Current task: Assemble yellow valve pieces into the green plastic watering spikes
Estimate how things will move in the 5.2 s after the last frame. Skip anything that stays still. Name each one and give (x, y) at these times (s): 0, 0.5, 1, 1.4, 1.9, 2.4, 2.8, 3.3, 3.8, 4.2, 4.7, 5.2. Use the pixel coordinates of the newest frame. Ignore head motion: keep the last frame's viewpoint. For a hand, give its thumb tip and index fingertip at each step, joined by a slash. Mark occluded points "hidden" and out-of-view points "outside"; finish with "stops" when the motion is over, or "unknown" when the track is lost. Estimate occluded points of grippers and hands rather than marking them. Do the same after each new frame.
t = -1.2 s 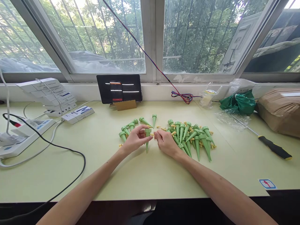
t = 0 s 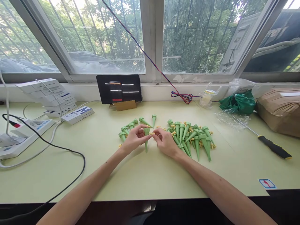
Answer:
right hand: (153, 135)/(153, 136) (154, 133)/(156, 141) (154, 134)/(154, 138) (155, 133)/(156, 140) (155, 133)/(157, 141) (154, 133)/(157, 142) (154, 132)/(155, 141) (152, 134)/(155, 142) (153, 133)/(158, 143) (153, 133)/(157, 143) (153, 132)/(157, 143) (153, 134)/(157, 141)

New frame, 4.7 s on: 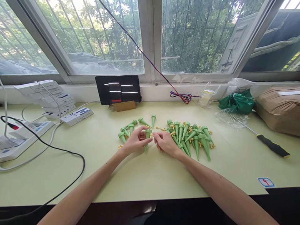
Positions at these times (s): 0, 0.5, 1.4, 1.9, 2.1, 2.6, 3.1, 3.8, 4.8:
green plastic watering spike: (147, 139) (147, 139) (149, 140) (151, 141) (152, 142) (153, 141) (155, 140) (156, 140) (160, 140)
left hand: (153, 138)/(151, 131) (152, 138)/(150, 130) (153, 139)/(151, 132) (152, 135)/(152, 134) (151, 134)/(150, 135) (152, 136)/(150, 140) (148, 130)/(147, 137) (148, 131)/(147, 138) (152, 144)/(149, 148)
right hand: (152, 132)/(156, 143) (153, 134)/(156, 141) (153, 134)/(154, 137) (152, 136)/(152, 132) (150, 139)/(151, 133) (151, 143)/(149, 135) (154, 142)/(153, 136) (154, 139)/(150, 134) (155, 123)/(153, 122)

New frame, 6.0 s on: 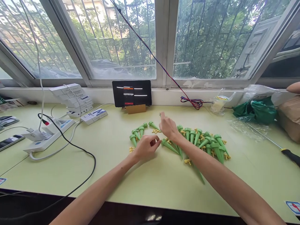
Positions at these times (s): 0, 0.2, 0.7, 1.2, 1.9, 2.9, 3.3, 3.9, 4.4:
green plastic watering spike: (161, 117) (155, 123) (147, 131) (149, 134) stops
left hand: (161, 142)/(159, 145) (151, 128)/(150, 127) (151, 127)/(151, 127) stops
right hand: (162, 123)/(161, 116) (155, 129)/(154, 123) (149, 139)/(148, 138) (152, 133)/(153, 135) (162, 139)/(155, 137) (170, 131)/(170, 132) (170, 134)/(170, 135) stops

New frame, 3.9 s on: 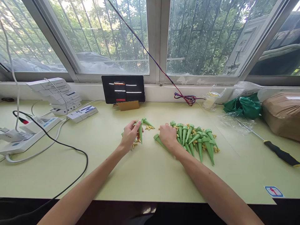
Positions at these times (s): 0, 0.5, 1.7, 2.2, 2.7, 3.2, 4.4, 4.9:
left hand: (141, 121)/(142, 125) (142, 122)/(143, 125) (144, 123)/(145, 125) (144, 123)/(146, 124) (146, 125)/(150, 126) (143, 123)/(148, 122) (145, 124)/(145, 130) (145, 125)/(148, 127)
right hand: (165, 132)/(162, 132) (165, 132)/(162, 133) (155, 132)/(149, 133) (157, 131)/(149, 131) (155, 131)/(146, 131) (151, 131)/(146, 131) (148, 137)/(145, 140) (148, 135)/(148, 140)

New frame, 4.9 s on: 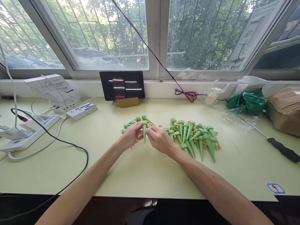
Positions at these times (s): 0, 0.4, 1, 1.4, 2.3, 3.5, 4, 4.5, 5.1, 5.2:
right hand: (148, 133)/(148, 137) (148, 133)/(147, 137) (148, 131)/(147, 134) (152, 127)/(149, 129) (152, 127)/(150, 129) (152, 127)/(153, 134) (152, 126)/(154, 134) stops

